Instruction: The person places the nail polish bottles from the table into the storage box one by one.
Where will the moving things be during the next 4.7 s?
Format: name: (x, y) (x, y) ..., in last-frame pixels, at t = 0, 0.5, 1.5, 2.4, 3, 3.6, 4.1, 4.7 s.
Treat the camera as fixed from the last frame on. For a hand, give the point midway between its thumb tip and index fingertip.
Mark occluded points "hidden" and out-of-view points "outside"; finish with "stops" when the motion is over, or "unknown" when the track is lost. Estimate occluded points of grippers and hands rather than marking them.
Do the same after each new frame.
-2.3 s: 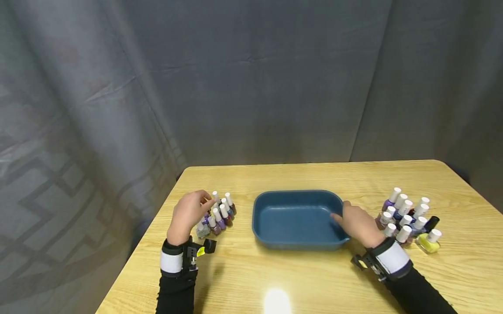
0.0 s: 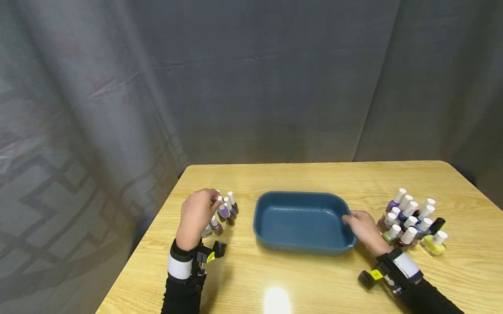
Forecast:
purple nail polish bottle: (223, 208) (270, 225) (272, 231) (274, 232) stops
left hand: (222, 204) (270, 219) (275, 232) (276, 236) (281, 239) (268, 228) (226, 211) (228, 213)

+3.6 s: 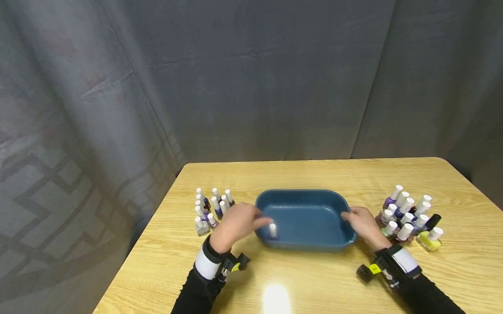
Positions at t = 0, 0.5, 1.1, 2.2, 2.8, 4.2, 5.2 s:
dark red nail polish bottle: (223, 208) (225, 213) (227, 216) (262, 210) (273, 219) stops
left hand: (265, 226) (224, 210) (226, 211) (262, 208) (275, 220) (276, 225) (273, 221)

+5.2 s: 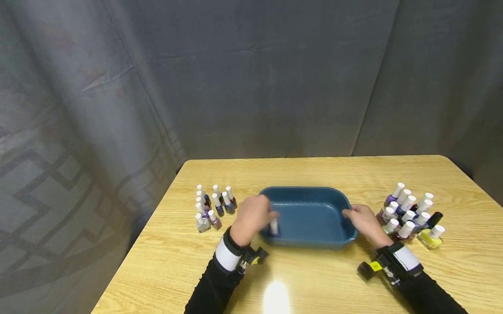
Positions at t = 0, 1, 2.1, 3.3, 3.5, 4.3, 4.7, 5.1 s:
dark blue nail polish bottle: (228, 202) (229, 203) (266, 193) (274, 209) stops
left hand: (274, 218) (228, 200) (269, 191) (276, 214) (276, 213) (276, 214) (241, 191) (232, 187)

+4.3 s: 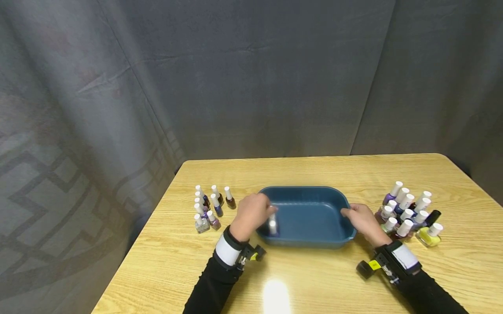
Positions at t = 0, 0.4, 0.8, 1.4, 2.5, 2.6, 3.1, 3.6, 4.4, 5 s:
dark maroon nail polish bottle: (229, 198) (229, 198) (229, 198) (234, 198) (271, 200) stops
left hand: (274, 214) (240, 191) (231, 187) (230, 191) (272, 203) (272, 204) (273, 207) (274, 205) (275, 204) (221, 194)

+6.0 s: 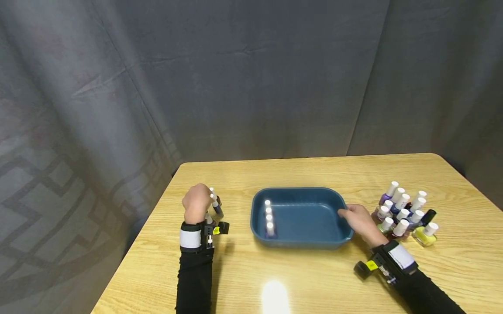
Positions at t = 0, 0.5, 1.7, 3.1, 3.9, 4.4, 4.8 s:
navy nail polish bottle: (216, 207) (229, 191) (266, 195) stops
dark brown nail polish bottle: (215, 197) (215, 197) (215, 197) (215, 197) (215, 197) (216, 198) (222, 187)
left hand: (212, 201) (229, 185) (269, 198) (268, 203) (216, 190) (215, 194) (221, 186)

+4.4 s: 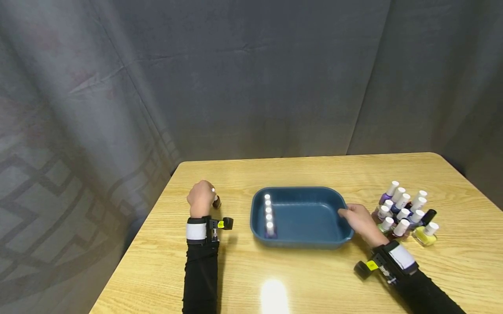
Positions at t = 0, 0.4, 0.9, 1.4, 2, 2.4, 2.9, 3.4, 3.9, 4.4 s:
dark brown nail polish bottle: (215, 198) (221, 187) (256, 183) (262, 190) (264, 193) stops
left hand: (214, 193) (221, 185) (255, 177) (266, 188) (269, 194) (268, 193) (267, 193) (268, 194) (266, 194) (215, 186)

